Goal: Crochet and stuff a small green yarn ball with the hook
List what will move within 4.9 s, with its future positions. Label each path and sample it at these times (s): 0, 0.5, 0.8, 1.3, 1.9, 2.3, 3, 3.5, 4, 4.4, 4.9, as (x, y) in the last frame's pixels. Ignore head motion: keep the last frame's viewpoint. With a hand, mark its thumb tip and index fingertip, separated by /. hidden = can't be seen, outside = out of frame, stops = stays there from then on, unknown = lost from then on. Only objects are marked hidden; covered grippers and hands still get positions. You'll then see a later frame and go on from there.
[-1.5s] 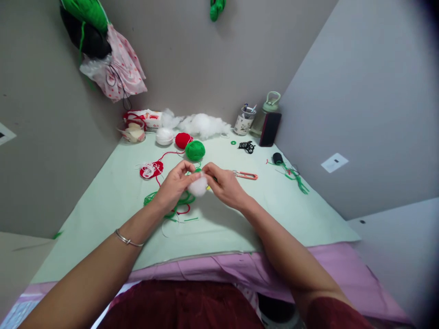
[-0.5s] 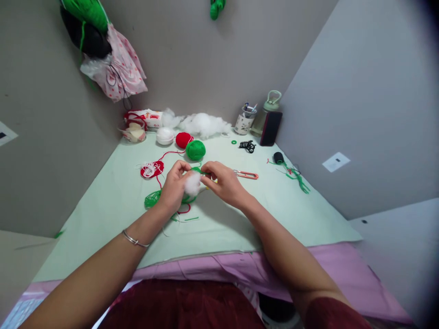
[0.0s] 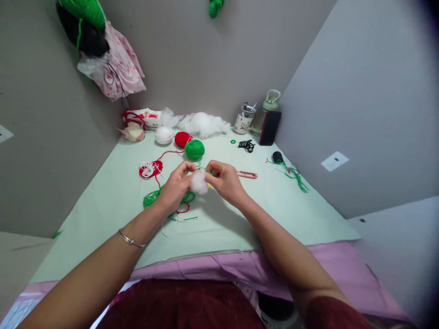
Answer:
small green crochet ball: (204, 171) (194, 171) (203, 169) (192, 172) (203, 171) (195, 173) (204, 175) (194, 173) (195, 175) (200, 173) (200, 170)
wad of white stuffing: (199, 183) (192, 185) (198, 181) (191, 187) (195, 184) (192, 190) (195, 186) (191, 190) (192, 188) (192, 187) (198, 183)
left hand: (204, 175)/(196, 171) (194, 176)/(187, 171) (198, 171)/(194, 171) (194, 176)/(185, 171) (198, 169)/(191, 173) (200, 176)/(189, 172) (200, 173)/(193, 174) (197, 176)/(188, 172) unknown
right hand: (204, 174)/(213, 178) (196, 179)/(200, 185) (200, 173)/(205, 177) (197, 177)/(202, 185) (200, 176)/(203, 178) (198, 178)/(202, 183) (199, 177)/(203, 179) (196, 178)/(200, 187) (203, 170)/(207, 175) (198, 176)/(205, 183) (202, 173)/(206, 180)

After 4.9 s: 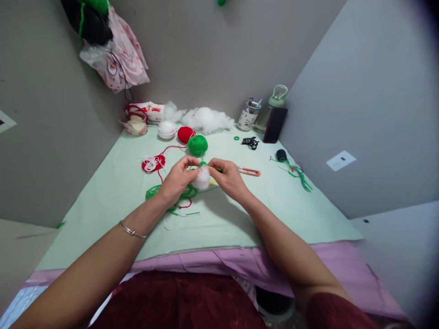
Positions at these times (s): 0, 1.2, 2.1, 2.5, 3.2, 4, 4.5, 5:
wad of white stuffing: (202, 178) (193, 182) (197, 178) (202, 177) (201, 179) (198, 177) (195, 183) (196, 182)
left hand: (205, 170)/(199, 165) (199, 169)/(192, 168) (200, 163)/(194, 167) (206, 169)/(195, 168) (206, 166)/(198, 165) (200, 162)/(193, 168) (204, 170)/(192, 167) (200, 168)/(193, 166)
right hand: (206, 168)/(210, 175) (201, 177)/(207, 179) (203, 171)/(212, 177) (206, 168)/(210, 175) (203, 168)/(212, 176) (204, 172)/(212, 177) (203, 175)/(205, 180) (208, 166)/(214, 173)

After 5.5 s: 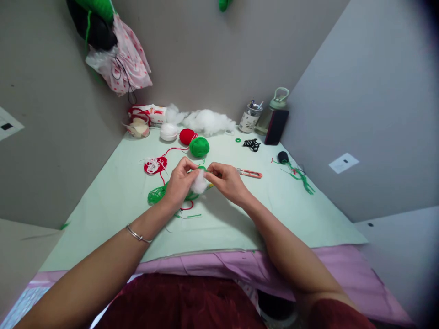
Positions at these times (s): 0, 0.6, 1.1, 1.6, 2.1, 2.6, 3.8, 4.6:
left hand: (203, 169)/(195, 170) (203, 173)/(196, 169) (208, 170)/(199, 170) (203, 171)/(195, 170) (203, 166)/(202, 161) (202, 168)/(198, 163) (198, 167)/(193, 167) (206, 169)/(197, 167)

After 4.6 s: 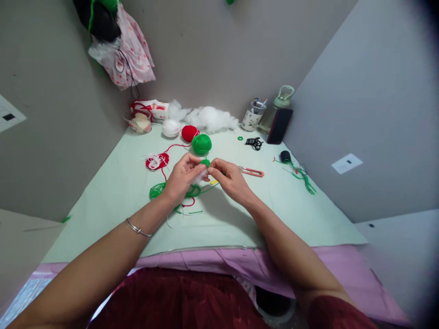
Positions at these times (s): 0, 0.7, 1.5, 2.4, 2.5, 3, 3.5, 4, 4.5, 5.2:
right hand: (208, 171)/(212, 179) (211, 162)/(219, 174) (202, 176)/(211, 183) (203, 175)/(212, 181) (206, 170)/(214, 178) (204, 174)/(210, 183) (206, 169)/(211, 179) (203, 176)/(209, 184) (209, 169)/(212, 178) (206, 167)/(214, 175)

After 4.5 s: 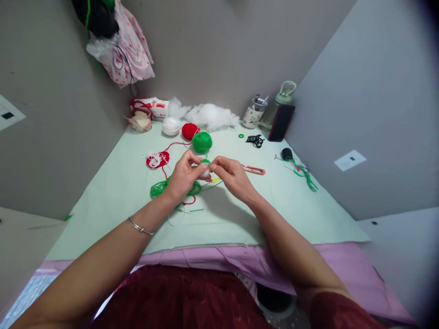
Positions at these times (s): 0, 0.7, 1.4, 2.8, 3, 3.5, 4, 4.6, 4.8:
left hand: (212, 164)/(198, 164) (213, 165)/(199, 163) (213, 163)/(200, 162) (212, 168)/(200, 162) (210, 164)/(200, 162) (207, 163)/(197, 164) (207, 168)/(194, 166) (210, 163)/(201, 160) (210, 165)/(208, 160)
right hand: (210, 167)/(213, 176) (207, 165)/(215, 173) (205, 164)/(215, 172) (204, 163)/(214, 174) (205, 164)/(216, 175) (205, 168)/(210, 176) (203, 176)/(202, 179) (208, 161)/(213, 172) (207, 162)/(211, 174)

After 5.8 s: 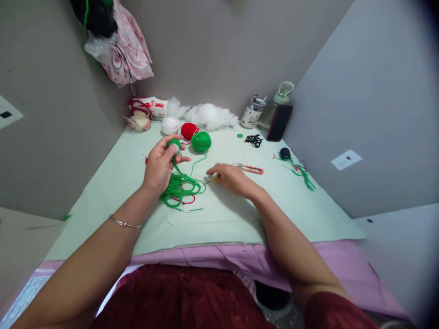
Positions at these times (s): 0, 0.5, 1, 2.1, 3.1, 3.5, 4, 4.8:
small green crochet ball: (174, 145) (191, 156) (199, 160) stops
wad of white stuffing: (175, 150) (193, 161) (200, 166) (201, 167) (197, 165) (197, 166) (201, 165) hidden
yellow crochet hook: (213, 177) (230, 170) (222, 182) (226, 179) (224, 197) (223, 185) (227, 181) (216, 189)
left hand: (180, 146)/(182, 139) (198, 157)/(196, 153) (205, 162)/(206, 155) (204, 165)/(206, 157) (202, 159)/(206, 159) stops
right hand: (218, 176)/(208, 175) (224, 156)/(220, 164) (207, 166)/(208, 176) (208, 166)/(208, 173) (201, 181)/(199, 193) (206, 169)/(206, 177) (208, 165)/(209, 172) (201, 171)/(203, 179)

